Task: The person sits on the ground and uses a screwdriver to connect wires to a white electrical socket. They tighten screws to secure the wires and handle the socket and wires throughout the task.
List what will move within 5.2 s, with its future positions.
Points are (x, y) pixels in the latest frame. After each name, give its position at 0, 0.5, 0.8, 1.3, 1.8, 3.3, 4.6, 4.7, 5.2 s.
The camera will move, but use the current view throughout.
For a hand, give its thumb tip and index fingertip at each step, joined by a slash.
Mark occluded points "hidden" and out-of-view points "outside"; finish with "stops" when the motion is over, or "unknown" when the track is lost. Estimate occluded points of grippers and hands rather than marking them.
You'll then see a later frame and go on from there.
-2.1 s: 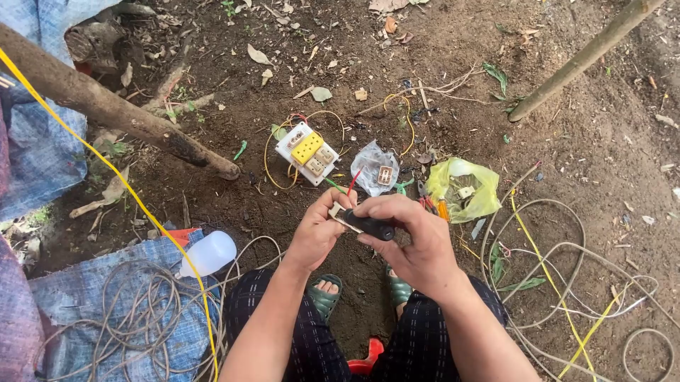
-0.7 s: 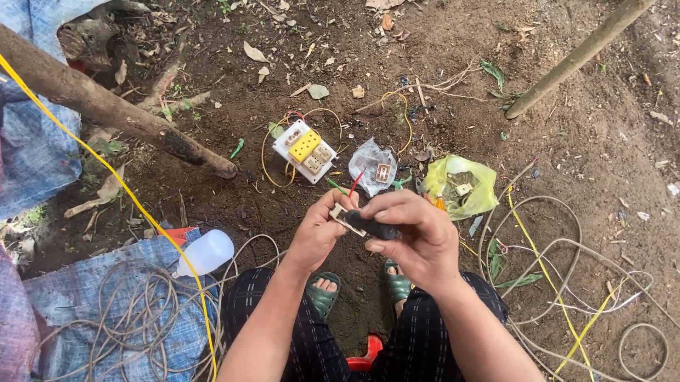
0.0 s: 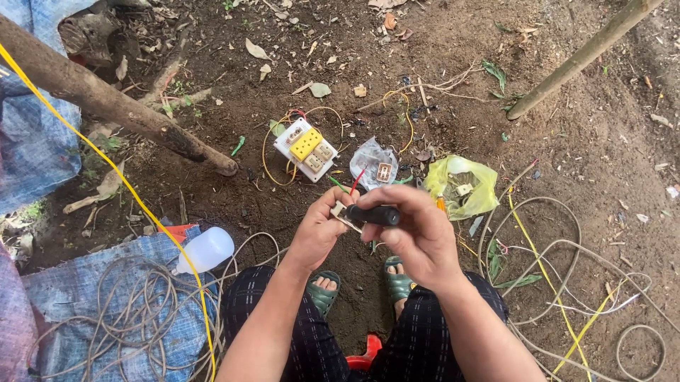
small white socket housing: (344, 214) (346, 215) (345, 215) (345, 216) (344, 215) (354, 224) (349, 194) (351, 194) (333, 184)
black-handled screwdriver: (372, 214) (370, 217) (371, 223) (369, 225) (367, 226) (395, 191) (394, 200) (395, 200) (403, 204)
grey cable with red and green wire ends: (350, 191) (350, 190) (349, 191) (347, 191) (347, 189) (354, 195) (371, 188) (371, 188) (381, 197)
left hand: (349, 230)/(351, 209) (351, 230)/(352, 208) (350, 230)/(353, 208) (350, 230)/(350, 209) (351, 228)/(351, 206) (354, 235)/(352, 215) (359, 199)/(351, 171) (362, 204)/(355, 171) (348, 193)/(336, 161)
right hand: (385, 232)/(381, 192) (383, 228)/(368, 199) (362, 238)/(385, 214) (360, 240)/(379, 216) (359, 241)/(365, 220) (370, 194)/(368, 183) (373, 186)/(374, 192) (375, 186)/(375, 192) (370, 201)/(371, 202)

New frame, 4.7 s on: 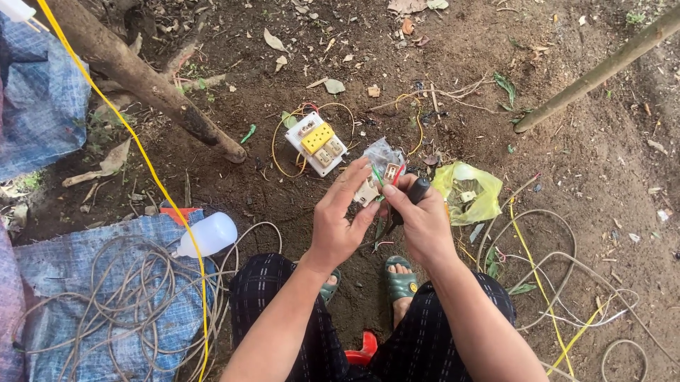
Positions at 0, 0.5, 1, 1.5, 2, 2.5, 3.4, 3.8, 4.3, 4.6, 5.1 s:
small white socket housing: (367, 192) (347, 180) (347, 182) (375, 226) (375, 216) (347, 199) (335, 205) (344, 205) (335, 203) stops
black-handled screwdriver: (407, 202) (416, 206) (409, 216) (422, 201) (410, 201) (468, 200) (388, 227) (398, 222) (381, 222) (378, 221) (378, 216)
grey cable with red and green wire ends: (386, 188) (395, 198) (392, 201) (405, 189) (392, 189) (378, 192) (374, 201) stops
left hand: (377, 203)/(372, 169) (362, 191)/(352, 158) (362, 191)/(351, 162) (390, 248)/(392, 214) (390, 231)/(388, 197) (363, 206)/(365, 189) (353, 214)/(354, 197) (361, 216)/(362, 201) (351, 218)/(352, 204) (346, 215)/(352, 199) (344, 216)/(351, 200)
right hand: (389, 186)/(388, 193) (384, 200)/(384, 201) (383, 204)/(383, 205) (398, 184)/(398, 183) (382, 196)/(381, 199) (484, 183)/(459, 177) (370, 233)/(385, 228) (375, 225)/(410, 212) (366, 237)/(389, 225) (371, 237)/(394, 217) (368, 249)/(389, 218)

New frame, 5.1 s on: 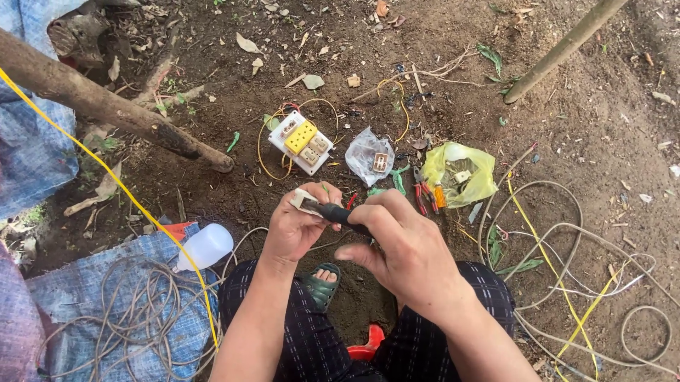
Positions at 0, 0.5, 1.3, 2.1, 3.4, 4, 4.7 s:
small white socket housing: (306, 203) (313, 206) (316, 206) (314, 188) (316, 192) (310, 192) (322, 182)
black-handled screwdriver: (342, 218) (341, 230) (353, 217) (367, 218) (369, 230) (357, 245) (381, 224)
grey cable with red and green wire ends: (347, 203) (337, 202) (337, 196) (306, 158) (304, 156) (298, 157) (306, 158)
left hand: (319, 218)/(323, 201) (328, 224)/(329, 209) (331, 222)/(332, 207) (320, 187)/(315, 166) (330, 189)/(317, 171) (325, 187)/(311, 169) (328, 186)/(317, 162)
right hand: (336, 252)/(353, 218) (341, 249)/(349, 241) (348, 228)/(345, 199) (368, 222)/(374, 218) (375, 240)/(379, 231) (360, 260)/(362, 260) (387, 234)/(395, 229)

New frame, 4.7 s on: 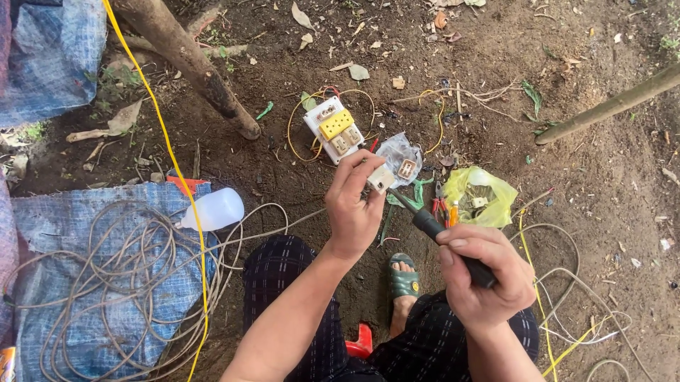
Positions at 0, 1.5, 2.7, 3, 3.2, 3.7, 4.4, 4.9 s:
small white socket housing: (380, 178) (370, 180) (374, 191) (373, 191) (375, 191) (381, 189) (388, 182) (386, 176)
black-handled screwdriver: (442, 237) (446, 219) (432, 241) (429, 242) (428, 244) hidden hidden hidden
grey cable with red and green wire ends: (371, 150) (421, 202) (409, 220) (407, 220) (407, 219) (404, 220) (409, 216) (412, 213)
left hand: (382, 184)/(385, 158) (378, 186)/(386, 162) (368, 185)/(389, 168) (366, 186)/(388, 169) (369, 187)/(388, 169) (378, 198)/(391, 164) (393, 206)/(399, 168) (395, 200)/(393, 169)
right hand: (444, 248)/(459, 246) (415, 205)/(417, 205) (406, 214)/(405, 215) (403, 215)/(404, 218) (402, 215)/(403, 218) (404, 212)/(402, 214) (408, 209)/(404, 206) (409, 211)/(403, 199)

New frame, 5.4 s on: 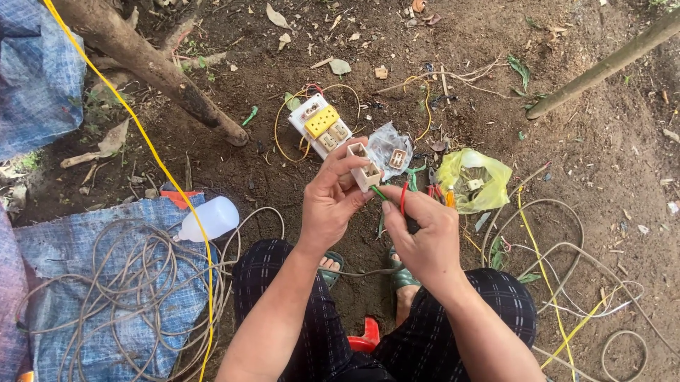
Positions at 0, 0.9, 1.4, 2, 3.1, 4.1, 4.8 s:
small white socket housing: (363, 167) (357, 166) (358, 167) (359, 171) (358, 168) (352, 174) (348, 170)
grey cable with red and green wire ends: (394, 204) (390, 203) (391, 203) (393, 199) (390, 200) (384, 203) (375, 209)
left hand: (376, 190)/(368, 161) (375, 186)/(366, 162) (376, 187)/(369, 169) (368, 194)/(359, 163) (369, 192)/(345, 137) (364, 196)/(340, 148) (353, 194)/(340, 140)
right hand: (389, 204)/(379, 190) (390, 198)/(380, 188) (387, 194)/(384, 190) (381, 203)/(371, 199) (375, 201)/(368, 196) (378, 204)/(365, 194) (462, 166)/(445, 161)

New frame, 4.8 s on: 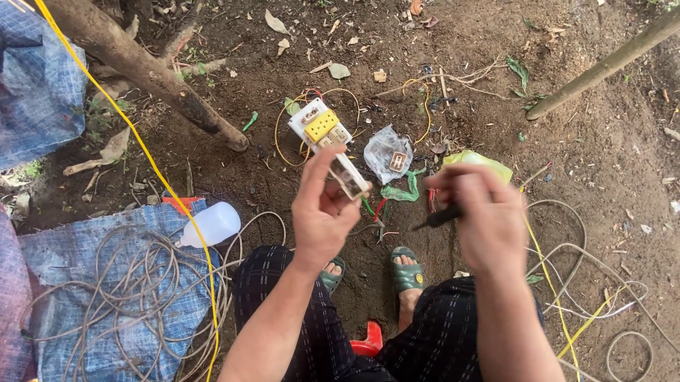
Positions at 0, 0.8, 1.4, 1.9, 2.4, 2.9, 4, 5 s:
small white socket housing: (347, 176) (394, 206) (397, 206) (390, 203) (389, 199) (389, 200) (381, 189) (381, 190)
black-handled screwdriver: (446, 215) (465, 239) (437, 254) (429, 252) (444, 252) (438, 248) (423, 228) (421, 217)
grey cable with red and green wire ends: (375, 215) (396, 224) (396, 223) (395, 223) (402, 220) (400, 219) (390, 217) (389, 222)
left hand: (353, 200)/(339, 147) (391, 223)/(398, 181) (397, 224)/(404, 181) (388, 219)/(393, 173) (386, 216)/(390, 172) (386, 216)/(388, 170) (382, 212)/(383, 160) (377, 206)/(382, 159)
right hand: (462, 172)/(446, 167) (491, 252)/(507, 247) (411, 257)/(438, 237) (405, 258)/(406, 239) (416, 265)/(432, 245) (411, 258)/(424, 239) (418, 248)/(418, 229) (407, 230)/(423, 197)

